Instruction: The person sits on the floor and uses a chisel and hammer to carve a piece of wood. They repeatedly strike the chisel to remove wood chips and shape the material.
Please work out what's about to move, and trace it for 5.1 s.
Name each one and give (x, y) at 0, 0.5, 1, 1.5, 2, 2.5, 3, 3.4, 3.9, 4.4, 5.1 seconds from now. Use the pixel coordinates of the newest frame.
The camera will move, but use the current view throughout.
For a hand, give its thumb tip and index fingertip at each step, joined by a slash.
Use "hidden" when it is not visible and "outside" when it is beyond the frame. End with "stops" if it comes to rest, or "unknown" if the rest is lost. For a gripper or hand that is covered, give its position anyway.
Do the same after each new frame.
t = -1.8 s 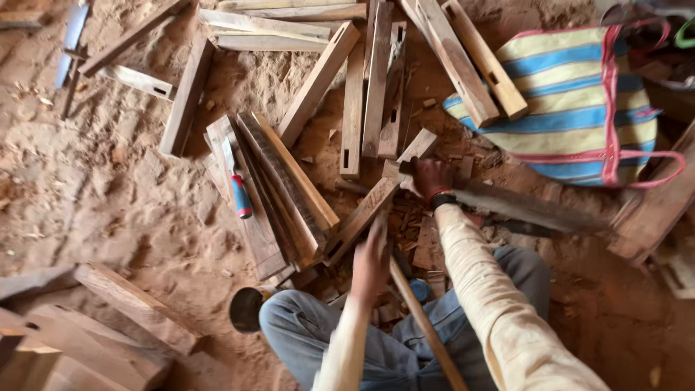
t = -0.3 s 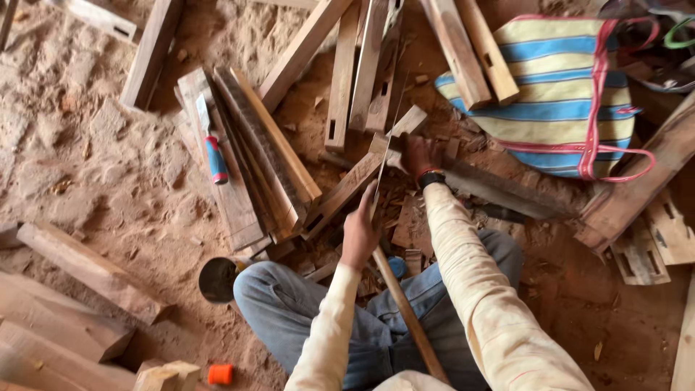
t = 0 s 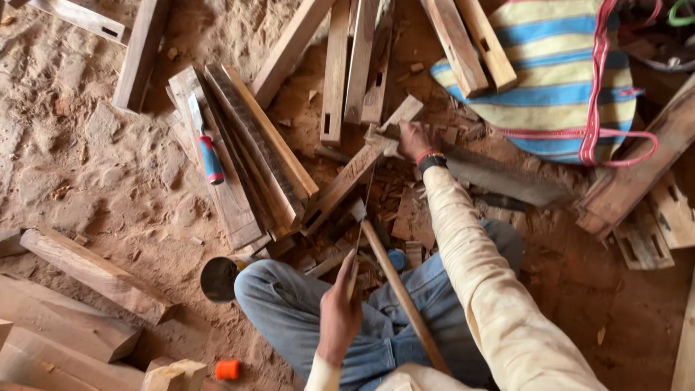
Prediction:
hand saw with wooden handle: (363, 219) (323, 192) (354, 234) (358, 221) (360, 218) (333, 225) (331, 221) (332, 224) (330, 225) (331, 225) (368, 209)
dark wooden rail with tenon: (472, 169) (469, 170) (473, 149) (478, 150) (477, 154) (502, 132) (481, 47) (484, 140) (484, 141) (484, 142) (481, 147)
left hand: (361, 285)/(350, 252) (330, 275)/(313, 249) (361, 287)/(342, 259) (362, 288)/(346, 257) (362, 290)/(345, 261) (349, 285)/(326, 263) (347, 283)/(326, 262) (344, 284)/(324, 263) (342, 288)/(322, 266) (344, 289)/(325, 267) (377, 273)/(361, 240)
right hand: (404, 139)/(402, 131) (424, 162)/(433, 144) (489, 131)/(495, 145) (494, 135)/(483, 153) (496, 148)/(488, 146) (566, 115)/(587, 97) (471, 91)/(483, 58) (448, 139)/(449, 113) (428, 138)/(425, 107) (427, 137)/(432, 109) (413, 140)/(416, 115)

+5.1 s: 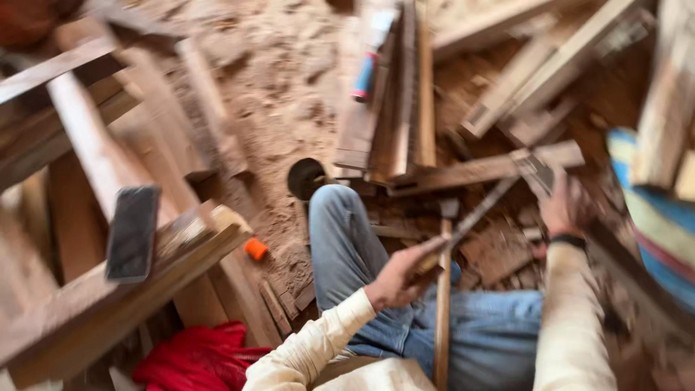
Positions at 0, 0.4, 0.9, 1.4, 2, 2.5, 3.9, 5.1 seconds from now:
hand saw with wooden handle: (474, 217) (487, 204) (495, 205) (493, 206) (494, 205) (493, 204) (483, 218) (488, 208)
left hand: (438, 273)/(447, 237) (442, 274)/(450, 236) (445, 279)/(453, 239) (442, 283)/(453, 241) (446, 280)/(456, 240) (449, 274)/(455, 235) (453, 259)/(463, 227) (443, 261)/(457, 227)
right hand: (534, 188)/(556, 169) (534, 189)/(560, 173) (530, 191)/(558, 177) (537, 198)/(558, 174) (536, 199)/(557, 175) (532, 194)/(556, 179) (542, 183)/(538, 163) (536, 190)/(537, 170)

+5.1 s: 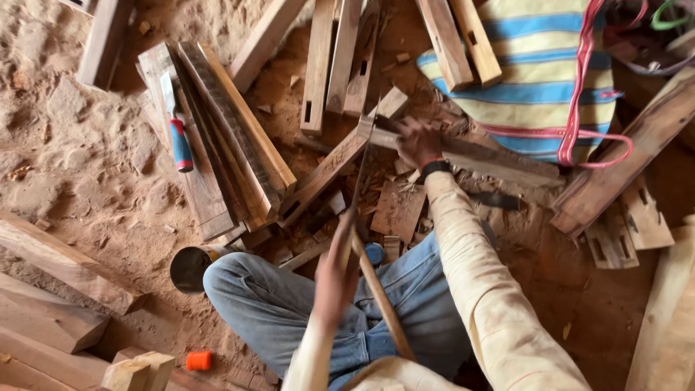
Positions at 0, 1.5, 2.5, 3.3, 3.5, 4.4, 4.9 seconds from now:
hand saw with wooden handle: (358, 185) (344, 242) (371, 134) (371, 115) (351, 206) (337, 222) (354, 211)
left hand: (356, 251)/(345, 218) (339, 313)/(327, 277) (372, 184)/(362, 151) (377, 165)/(368, 133) (349, 265)/(340, 232) (330, 290)/(321, 259) (350, 270)/(341, 239)
right hand: (399, 134)/(389, 119) (393, 128)/(398, 124) (399, 118)/(402, 121) (401, 124)/(401, 125) (399, 122)/(397, 126) (390, 114)/(391, 125) (395, 115)/(394, 116)

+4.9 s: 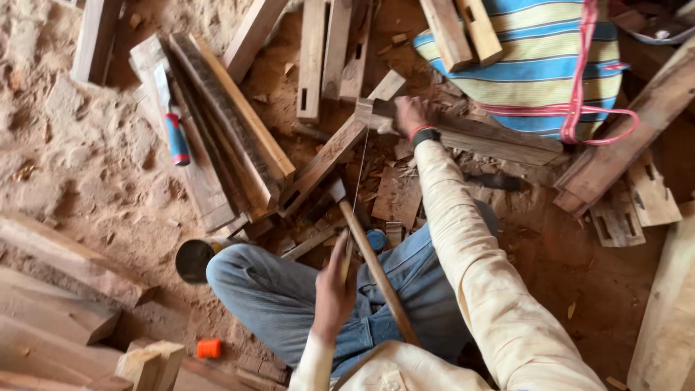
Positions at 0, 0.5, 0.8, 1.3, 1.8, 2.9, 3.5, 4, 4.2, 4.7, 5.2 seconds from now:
hand saw with wooden handle: (356, 198) (353, 170) (265, 234) (242, 246) (223, 303) (253, 251) (312, 132) (317, 143) stops
dark wooden rail with tenon: (458, 133) (456, 139) (456, 137) (455, 160) (460, 169) (480, 227) (511, 261) stops
adze hammer with long wooden handle: (372, 263) (372, 263) (372, 263) (372, 263) (372, 263) (372, 263) (372, 263) (360, 264) (332, 289) (326, 309) (326, 310)
red-handled chisel: (489, 180) (489, 180) (489, 180) (489, 180) (489, 180) (489, 180) (489, 180) (457, 174) (461, 159) (443, 185) (426, 180)
left hand: (355, 256)/(345, 226) (370, 224)/(357, 191) (304, 293)/(279, 277) (290, 291)/(266, 276) (308, 297)/(279, 282) (313, 253)/(298, 226) (337, 190)/(334, 167) (369, 223)/(369, 225) (352, 275)/(352, 263) (342, 314)/(332, 309) (343, 314)/(332, 311)
right hand: (395, 100)/(393, 101) (398, 113)/(401, 100) (392, 129)/(398, 100) (475, 146)/(469, 127) (518, 145)/(510, 118) (527, 224)/(526, 209) (488, 172)/(486, 152) (449, 171)/(442, 159) (451, 141)/(458, 137) (442, 141)/(448, 140) (426, 147)/(431, 130)

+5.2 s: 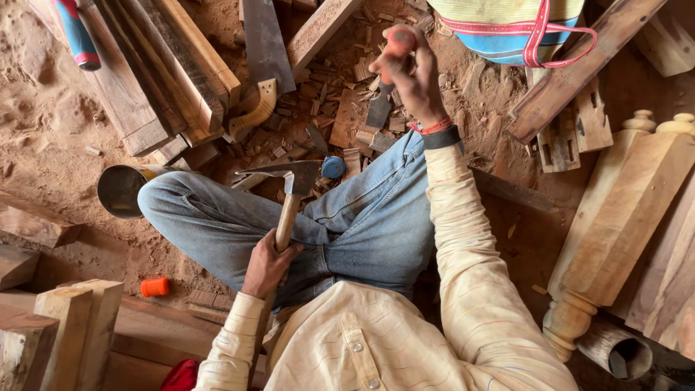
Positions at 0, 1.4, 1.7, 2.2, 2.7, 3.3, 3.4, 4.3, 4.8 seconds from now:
adze hammer with long wooden handle: (282, 237) (282, 237) (282, 238) (287, 233) (330, 148) (286, 111) (333, 140) (316, 164) (308, 186)
red-handled chisel: (390, 76) (393, 98) (395, 97) (391, 110) (389, 116) (389, 112) (388, 114) (387, 101) (394, 105)
left hand: (301, 245)/(290, 243) (302, 244)/(292, 242) (302, 246)/(292, 243) (308, 238)/(294, 236) (334, 162)/(319, 124) (314, 115)/(291, 76) (327, 133)/(316, 108) (337, 170)/(317, 140) (333, 193)/(318, 170)
right hand: (387, 62)/(392, 44) (375, 64)/(389, 65) (378, 63)/(392, 66) (370, 86)/(382, 89) (369, 97)/(374, 90) (364, 97)/(375, 100) (366, 98)/(374, 98) (368, 95)/(373, 95) (384, 81)/(396, 75)

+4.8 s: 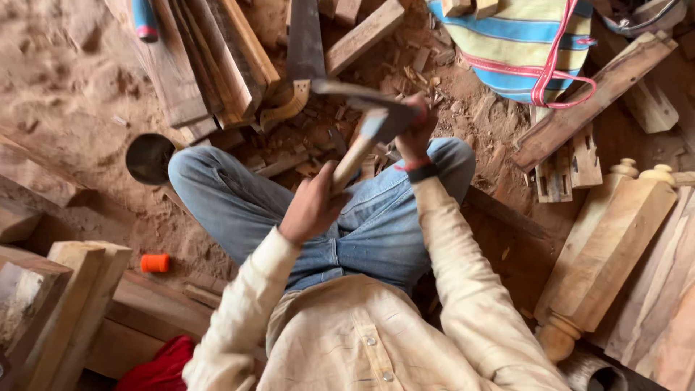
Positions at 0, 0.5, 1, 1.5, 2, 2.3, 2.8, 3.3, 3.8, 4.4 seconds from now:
dark wooden rail with tenon: (472, 199) (472, 199) (472, 199) (472, 199) (475, 189) (575, 158) (509, 154) (478, 191) (467, 197) (384, 169)
adze hammer with long wooden handle: (342, 174) (304, 221) (289, 220) (286, 220) (306, 206) (314, 203) (315, 204) (312, 208) (304, 217) (286, 241)
red-handled chisel: (408, 125) (434, 114) (450, 132) (443, 127) (443, 127) (443, 127) (443, 127) (443, 127) (443, 127) (428, 139)
left hand: (347, 194)/(336, 171) (312, 239)/(299, 226) (302, 236)/(289, 231) (301, 236)/(289, 231) (319, 223)/(307, 215) (325, 218)/(312, 212) (328, 218)/(315, 211) (324, 223)/(312, 214) (317, 232)/(306, 223) (300, 254)/(288, 251)
right hand: (401, 103)/(413, 100) (412, 118)/(413, 114) (406, 107)/(408, 115) (492, 156)/(513, 160) (493, 171)/(498, 171) (558, 156)/(587, 154) (489, 146)/(511, 116) (442, 156)/(455, 133) (451, 180)/(457, 158) (416, 155)/(408, 132)

